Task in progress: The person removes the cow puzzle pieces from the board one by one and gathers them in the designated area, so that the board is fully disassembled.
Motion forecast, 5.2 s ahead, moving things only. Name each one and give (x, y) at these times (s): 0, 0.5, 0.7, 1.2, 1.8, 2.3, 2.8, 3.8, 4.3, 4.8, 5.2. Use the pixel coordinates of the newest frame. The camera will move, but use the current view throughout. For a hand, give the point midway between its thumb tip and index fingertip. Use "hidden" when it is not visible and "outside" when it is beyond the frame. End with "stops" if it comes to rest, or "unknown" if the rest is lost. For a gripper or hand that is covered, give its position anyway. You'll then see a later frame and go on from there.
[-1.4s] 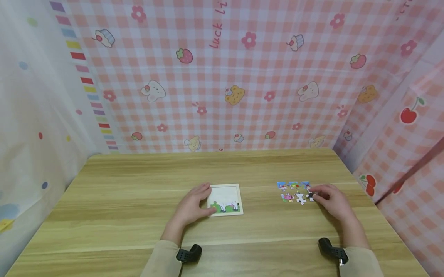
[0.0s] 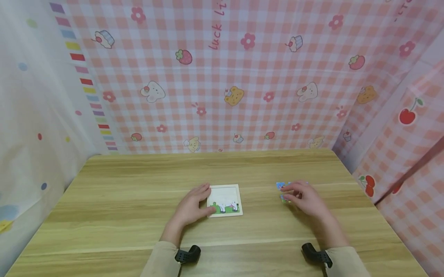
right hand: (279, 191) (247, 195) (236, 197) (220, 202) (215, 204) stops

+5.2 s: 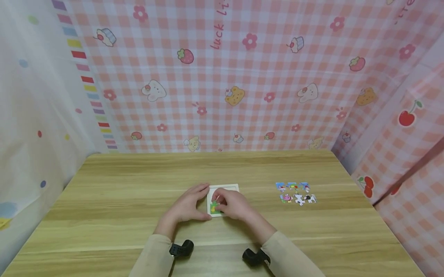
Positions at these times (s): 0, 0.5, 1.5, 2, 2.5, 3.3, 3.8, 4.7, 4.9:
green puzzle piece with yellow figure: (215, 207) (221, 206) (279, 212) (290, 212) (290, 212) hidden hidden (290, 212) (290, 212)
right hand: (215, 202) (220, 199) (274, 204) (284, 203) (284, 203) (277, 201) (248, 204) (224, 203) (222, 203)

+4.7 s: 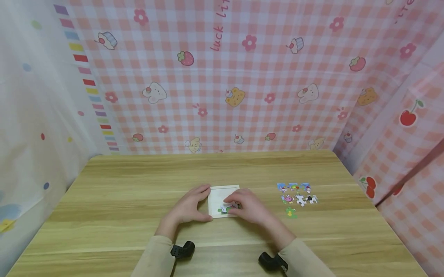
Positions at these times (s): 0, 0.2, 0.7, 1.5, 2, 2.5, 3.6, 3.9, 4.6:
cow front legs puzzle piece: (224, 210) (224, 210) (224, 210) (224, 209) (224, 209) (225, 209) (226, 209) (233, 209) (268, 211)
right hand: (225, 204) (223, 204) (223, 205) (223, 206) (223, 206) (223, 206) (224, 204) (231, 203) (264, 206)

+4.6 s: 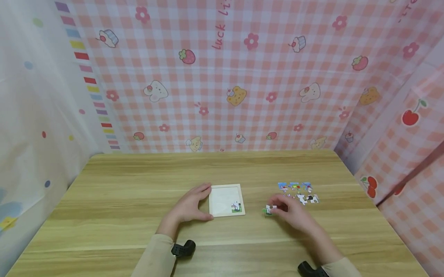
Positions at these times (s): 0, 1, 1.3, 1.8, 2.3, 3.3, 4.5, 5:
cow front legs puzzle piece: (269, 210) (307, 211) stops
right hand: (265, 205) (301, 206) (301, 206) (300, 206) (297, 200) (249, 204) (233, 204) (232, 204)

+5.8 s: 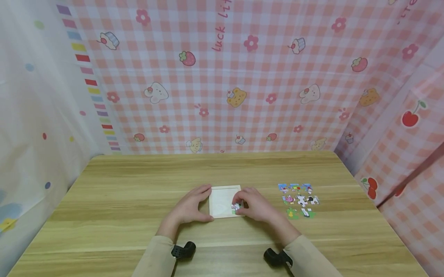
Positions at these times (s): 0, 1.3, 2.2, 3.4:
cow hind legs puzzle piece: (237, 208) (240, 206) (287, 207) (321, 210)
right hand: (233, 205) (236, 200) (281, 200) (313, 202)

